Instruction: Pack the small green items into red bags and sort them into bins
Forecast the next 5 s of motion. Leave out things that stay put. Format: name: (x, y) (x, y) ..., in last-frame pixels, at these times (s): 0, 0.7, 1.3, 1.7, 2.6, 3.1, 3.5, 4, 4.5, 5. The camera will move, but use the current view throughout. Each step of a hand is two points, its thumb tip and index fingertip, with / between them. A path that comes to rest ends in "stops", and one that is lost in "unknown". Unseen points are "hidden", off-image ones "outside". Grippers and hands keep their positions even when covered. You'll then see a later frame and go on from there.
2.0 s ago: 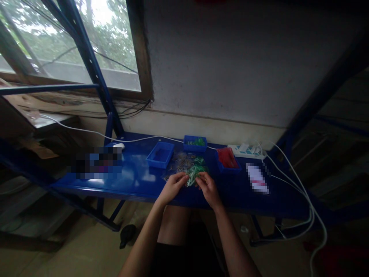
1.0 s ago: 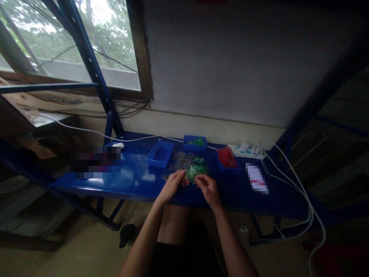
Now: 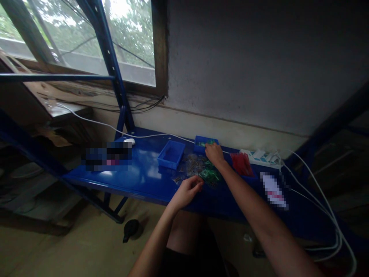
clear packet of green items: hidden (209, 164) (211, 159) (204, 178) (204, 180) (205, 181) (205, 182) (206, 182) (207, 182) (210, 179)
right hand: (206, 147)/(205, 147) (209, 164)/(206, 161) (209, 160)/(207, 154) (206, 176)/(207, 175) (206, 184)/(205, 175) (207, 182)/(204, 176) (207, 182)/(205, 176) (209, 181)/(208, 174) (209, 179)/(213, 174) (206, 183)/(206, 182)

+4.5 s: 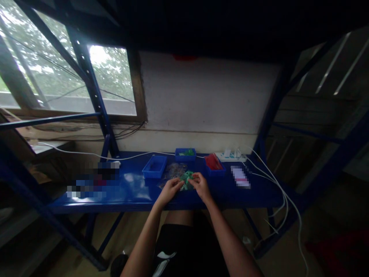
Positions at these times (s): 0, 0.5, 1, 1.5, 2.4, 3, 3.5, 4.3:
clear packet of green items: (186, 181) (188, 177) (186, 181) (186, 180) (185, 180) (186, 179) (185, 180) (183, 172)
left hand: (185, 181)/(179, 188) (185, 181)/(187, 184) (185, 181)/(181, 183) (185, 182)/(182, 184) (184, 182)/(179, 184) (180, 178)/(182, 179) (184, 182)/(182, 183) (179, 178)/(178, 178)
right hand: (188, 178)/(192, 175) (185, 181)/(186, 182) (189, 179)/(188, 183) (188, 179)/(191, 180) (189, 179)/(188, 182) (192, 177)/(188, 177) (188, 181)/(187, 180) (185, 168)/(183, 170)

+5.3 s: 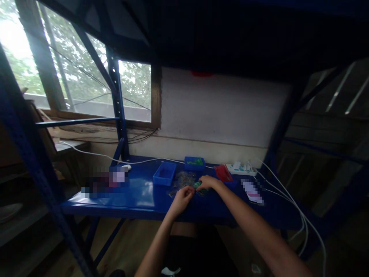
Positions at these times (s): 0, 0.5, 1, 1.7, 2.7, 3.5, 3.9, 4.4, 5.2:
clear packet of green items: (198, 185) (199, 187) (200, 191) (199, 194) (199, 195) (202, 193) (197, 192) stops
left hand: (194, 192)/(195, 194) (198, 191)/(197, 194) (199, 193)/(197, 190) (199, 195)/(195, 188) (199, 193)/(191, 197) (199, 196)/(202, 194) (198, 194)/(195, 185) (197, 191)/(193, 187) (199, 192)/(194, 196)
right hand: (197, 189)/(197, 184) (196, 190)/(197, 177) (201, 193)/(202, 180) (200, 193)/(200, 189) (203, 190)/(204, 189) (198, 195)/(196, 194) (200, 193)/(199, 193) (204, 191)/(201, 190) (203, 194)/(202, 194)

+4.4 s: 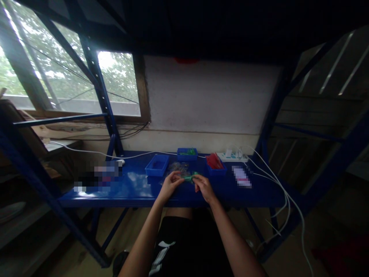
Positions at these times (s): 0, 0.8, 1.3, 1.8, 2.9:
clear packet of green items: (187, 178) (188, 178) (187, 176) (187, 154) hidden
left hand: (184, 178)/(182, 176) (186, 180)/(182, 184) (184, 178)/(183, 180) (184, 183)/(187, 183) (189, 183)/(189, 182)
right hand: (192, 178)/(190, 178) (192, 181)/(191, 181) (192, 173)/(189, 173) (189, 162)/(185, 154) (193, 173)/(196, 174)

